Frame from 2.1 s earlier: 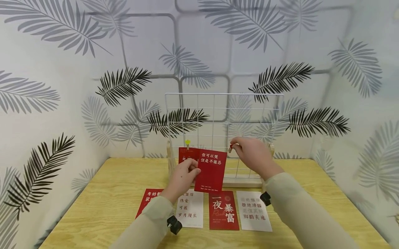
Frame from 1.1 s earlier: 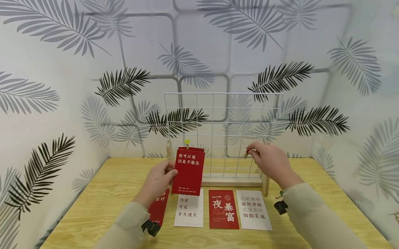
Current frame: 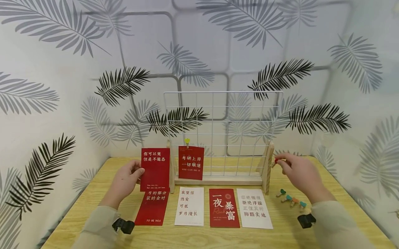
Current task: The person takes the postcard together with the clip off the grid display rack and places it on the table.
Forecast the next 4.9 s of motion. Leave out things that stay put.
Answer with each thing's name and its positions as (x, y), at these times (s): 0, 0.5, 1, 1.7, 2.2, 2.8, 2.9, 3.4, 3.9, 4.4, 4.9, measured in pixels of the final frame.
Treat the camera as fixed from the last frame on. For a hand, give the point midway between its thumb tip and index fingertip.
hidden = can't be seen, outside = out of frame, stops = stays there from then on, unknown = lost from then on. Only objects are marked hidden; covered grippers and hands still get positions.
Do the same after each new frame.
red postcard reading 你可以哭 但是不能怂: (155, 169) (147, 166) (153, 162) (158, 166) (160, 170) (157, 172) stops
wooden clip with red heart: (275, 163) (290, 171) (294, 180) (296, 186) (295, 188) stops
left hand: (150, 164) (142, 163) (150, 159) (156, 164) (157, 165) (158, 162) (158, 161) (159, 159) (162, 159) (163, 160) (171, 158)
right hand: (271, 157) (285, 165) (288, 175) (290, 181) (290, 182) (287, 176) (287, 175) (279, 172) (270, 169) (262, 167) (249, 165)

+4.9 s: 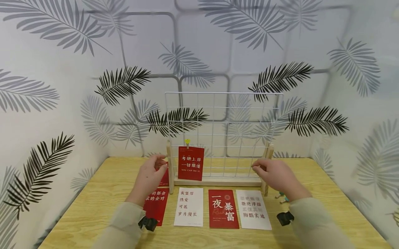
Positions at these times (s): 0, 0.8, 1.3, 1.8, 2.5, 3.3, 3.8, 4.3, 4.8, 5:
left hand: (171, 158) (182, 160) (183, 162) (185, 163) (185, 160) (183, 162) stops
right hand: (249, 166) (224, 161) (212, 157) (200, 150) (194, 143) (189, 141) (190, 141) (191, 142) (192, 140) (193, 140)

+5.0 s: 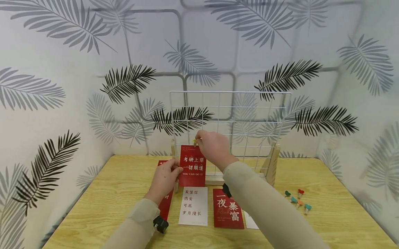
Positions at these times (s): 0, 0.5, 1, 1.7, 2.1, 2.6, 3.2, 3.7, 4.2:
red postcard reading 考研上岸 一切顺遂: (193, 166) (189, 167) (183, 168) (167, 170) (159, 173) (141, 180) (131, 191) (131, 197) (127, 201)
wooden clip with yellow heart: (195, 142) (204, 143) (213, 149) (235, 160) (249, 164) (274, 172) (299, 186) (311, 197) (311, 198)
left hand: (186, 163) (181, 163) (176, 164) (161, 167) (153, 170) (138, 176) (128, 185) (128, 190) (125, 191)
right hand: (198, 139) (207, 140) (215, 146) (235, 156) (248, 159) (269, 167) (292, 180) (305, 190) (305, 192)

